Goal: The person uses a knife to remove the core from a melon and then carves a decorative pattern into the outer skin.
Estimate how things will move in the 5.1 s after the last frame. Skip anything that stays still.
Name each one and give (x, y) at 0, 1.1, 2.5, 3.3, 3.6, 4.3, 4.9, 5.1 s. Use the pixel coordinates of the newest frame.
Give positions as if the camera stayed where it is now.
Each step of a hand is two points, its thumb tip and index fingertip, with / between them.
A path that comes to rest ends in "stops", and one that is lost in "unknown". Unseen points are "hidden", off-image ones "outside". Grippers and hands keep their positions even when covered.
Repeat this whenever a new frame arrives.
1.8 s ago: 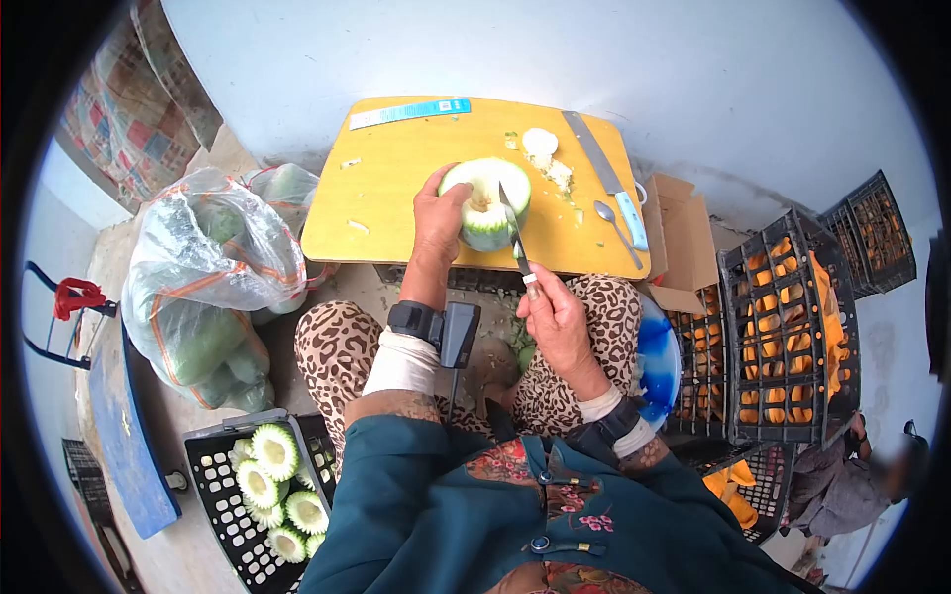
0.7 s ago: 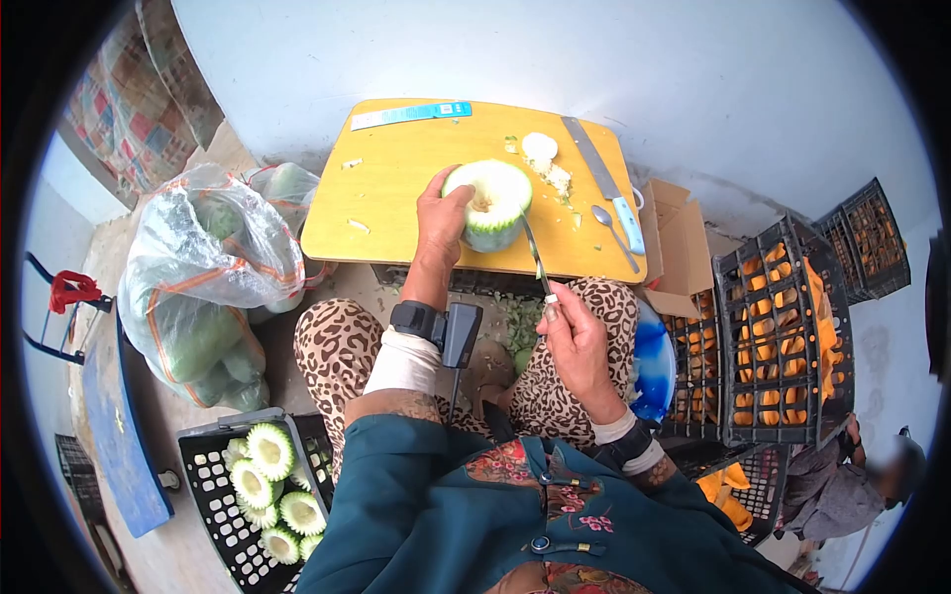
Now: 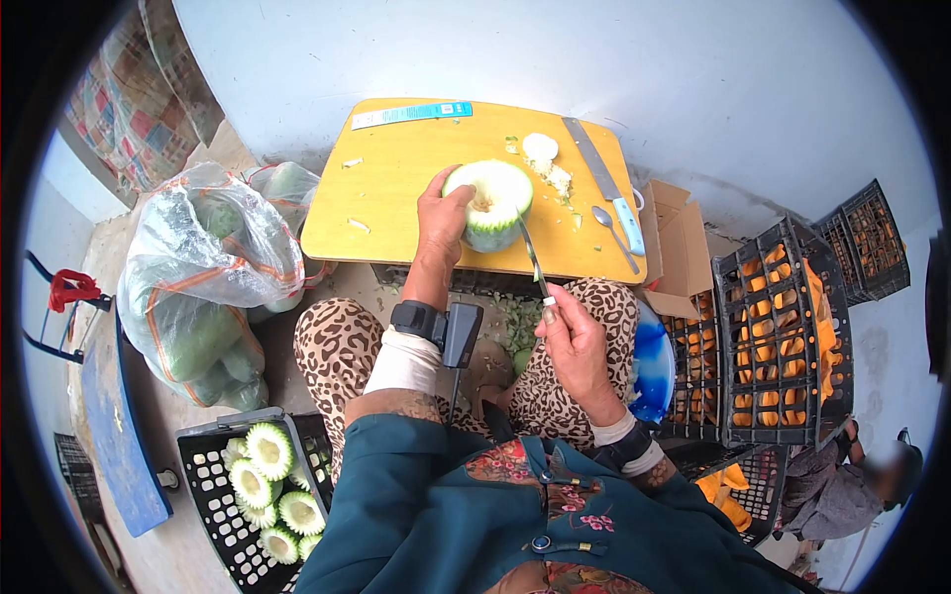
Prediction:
small carving knife with white-banded handle: (539, 275) (535, 248) (546, 282) (537, 248) (535, 248) (528, 227) (526, 236) (528, 252)
right hand: (547, 312)/(548, 285) (544, 277)/(543, 254) (565, 323)/(561, 302) (549, 283)/(545, 259) (547, 284)/(543, 261) (535, 256)/(535, 247) (536, 272)/(535, 262) (539, 290)/(534, 276)

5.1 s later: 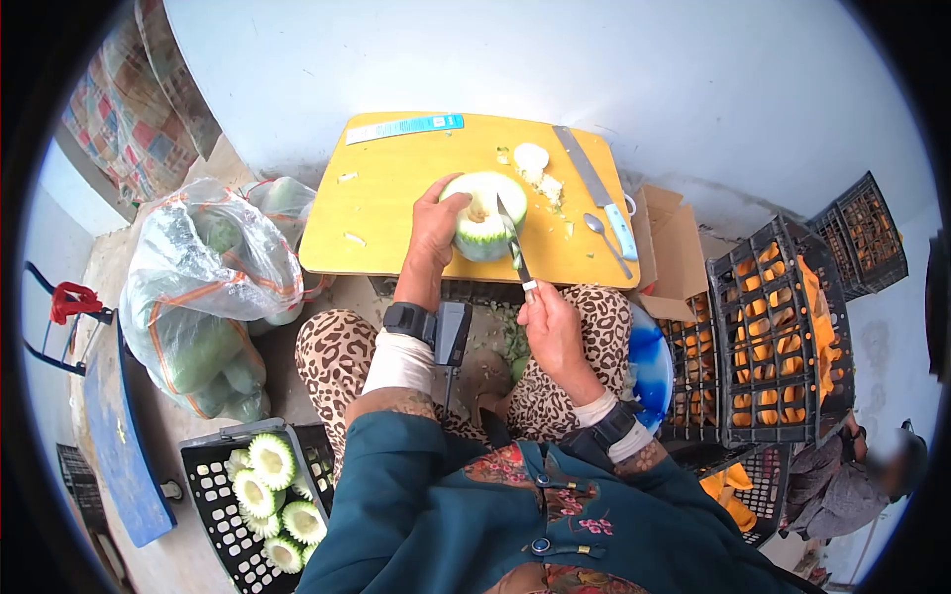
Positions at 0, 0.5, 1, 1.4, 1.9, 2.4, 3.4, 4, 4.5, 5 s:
small carving knife with white-banded handle: (520, 261) (546, 278) (560, 258) (542, 270) (524, 274) (520, 272) (514, 254) (528, 298) (520, 258) (520, 255)
left hand: (467, 197)/(465, 176) (469, 198)/(466, 176) (458, 178)/(459, 184) (473, 188)/(443, 188) (470, 187)/(453, 182) (470, 190)/(454, 183) (466, 201)/(455, 182) stops
right hand: (532, 297)/(527, 284) (554, 319)/(553, 296) (553, 282)/(560, 263) (543, 305)/(545, 280) (531, 306)/(529, 282) (527, 308)/(528, 283) (515, 278)/(519, 257) (533, 337)/(534, 311) (526, 292)/(524, 269) (527, 288)/(524, 266)

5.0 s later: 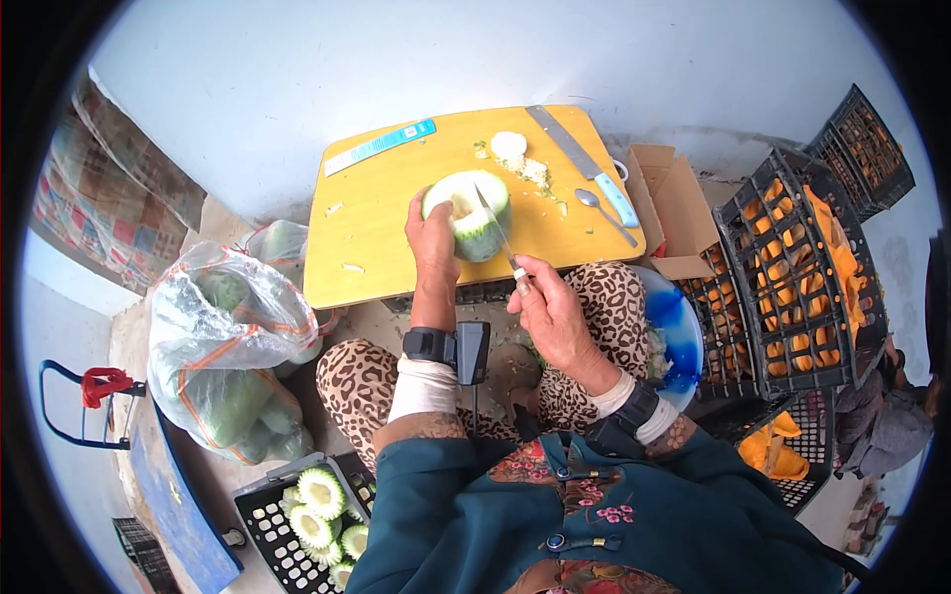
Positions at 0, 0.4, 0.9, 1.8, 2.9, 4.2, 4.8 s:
small carving knife with white-banded handle: (508, 252) (498, 234) (504, 252) (533, 275) (525, 277) (502, 238) (513, 259)
right hand: (521, 285)/(515, 262) (509, 263)/(512, 248) (517, 283)/(512, 267) (552, 306)/(542, 276) (537, 309)/(531, 280) (509, 262)/(512, 241) (521, 288)/(521, 271)

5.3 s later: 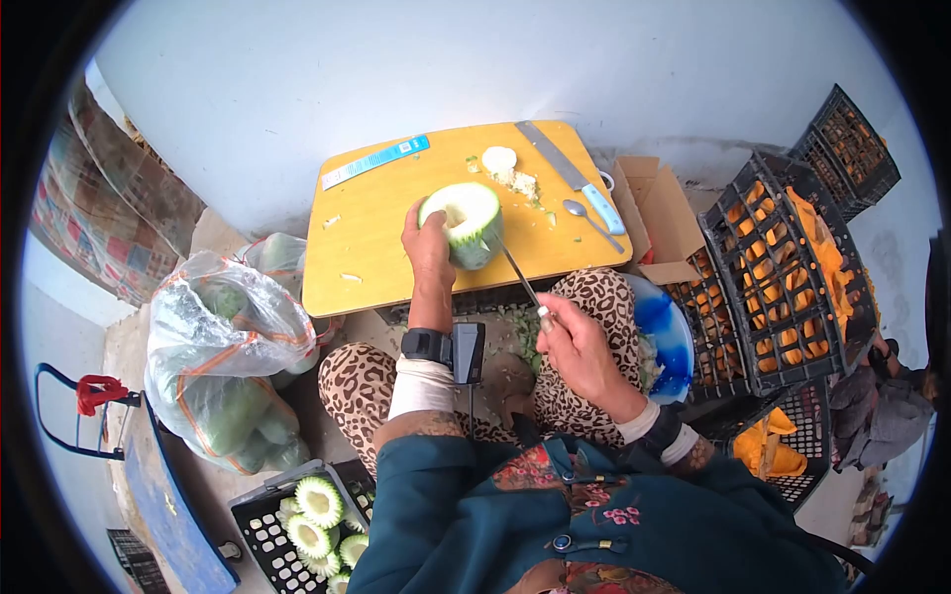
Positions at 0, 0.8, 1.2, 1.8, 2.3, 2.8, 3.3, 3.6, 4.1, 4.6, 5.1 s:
small carving knife with white-banded handle: (530, 293) (506, 255) (503, 251) (497, 238) (496, 243) (499, 265) (524, 294) (534, 314) (516, 265) (510, 267) (511, 272)
right hand: (545, 323)/(539, 303) (520, 283)/(516, 268) (518, 281)/(513, 263) (507, 264)/(505, 241) (507, 268)/(505, 245) (511, 301)/(509, 275) (541, 326)/(535, 298) (548, 335)/(542, 308) (530, 293)/(520, 277) (523, 299)/(517, 281) (522, 304)/(518, 286)

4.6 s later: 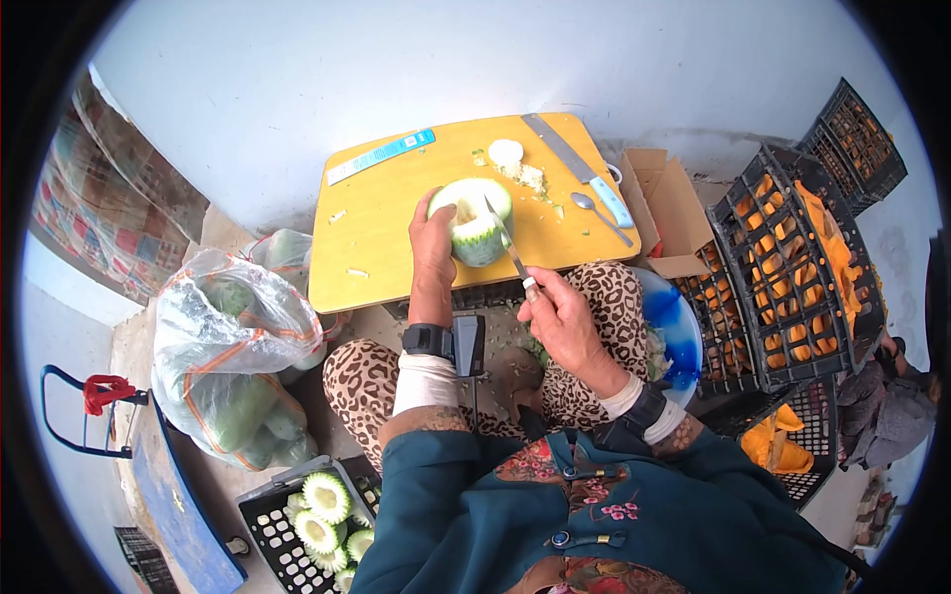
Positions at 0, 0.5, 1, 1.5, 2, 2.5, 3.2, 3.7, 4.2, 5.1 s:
small carving knife with white-banded handle: (517, 261) (518, 266) (519, 267) (509, 242) (507, 239) (525, 274) (509, 247) (504, 242) (500, 235) (503, 244)
right hand: (530, 294)/(525, 276) (529, 299)/(526, 280) (529, 298)/(526, 279) (514, 265)/(515, 246) (512, 261)/(514, 243) (537, 308)/(532, 287) (522, 276)/(516, 261) (517, 271)/(513, 253) (510, 262)/(510, 237) (514, 270)/(514, 251)

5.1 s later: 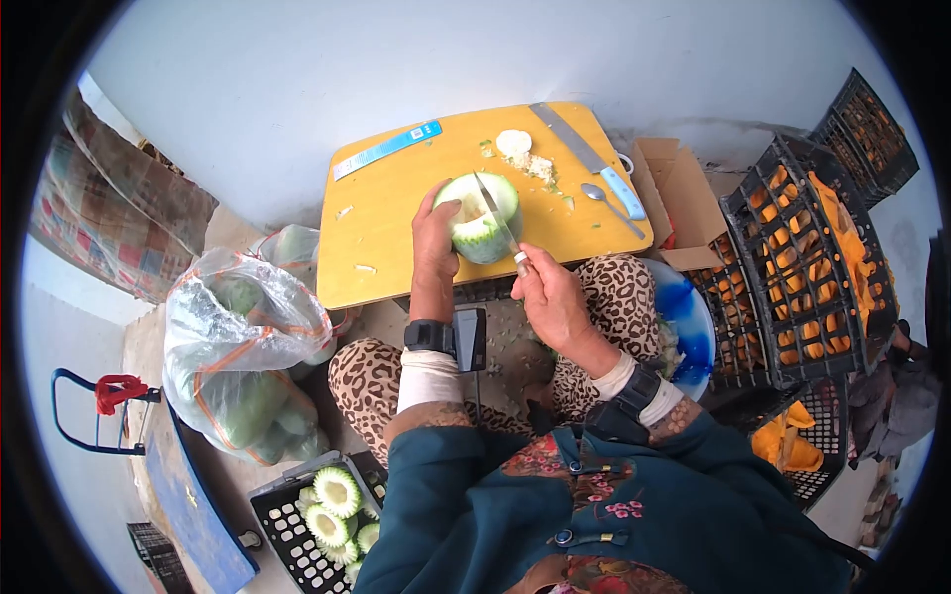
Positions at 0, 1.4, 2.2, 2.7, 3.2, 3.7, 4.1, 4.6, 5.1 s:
small carving knife with white-banded handle: (510, 239) (509, 238) (523, 267) (512, 309) (539, 257) (550, 254) (567, 255) stops
right hand: (521, 266)/(521, 246) (516, 266)/(522, 270) (545, 295)/(531, 292) (544, 324)/(536, 313) (562, 279)/(560, 267) (577, 277)/(572, 263) (592, 279)/(593, 277) (596, 276)/(593, 272) (593, 284)/(585, 266)

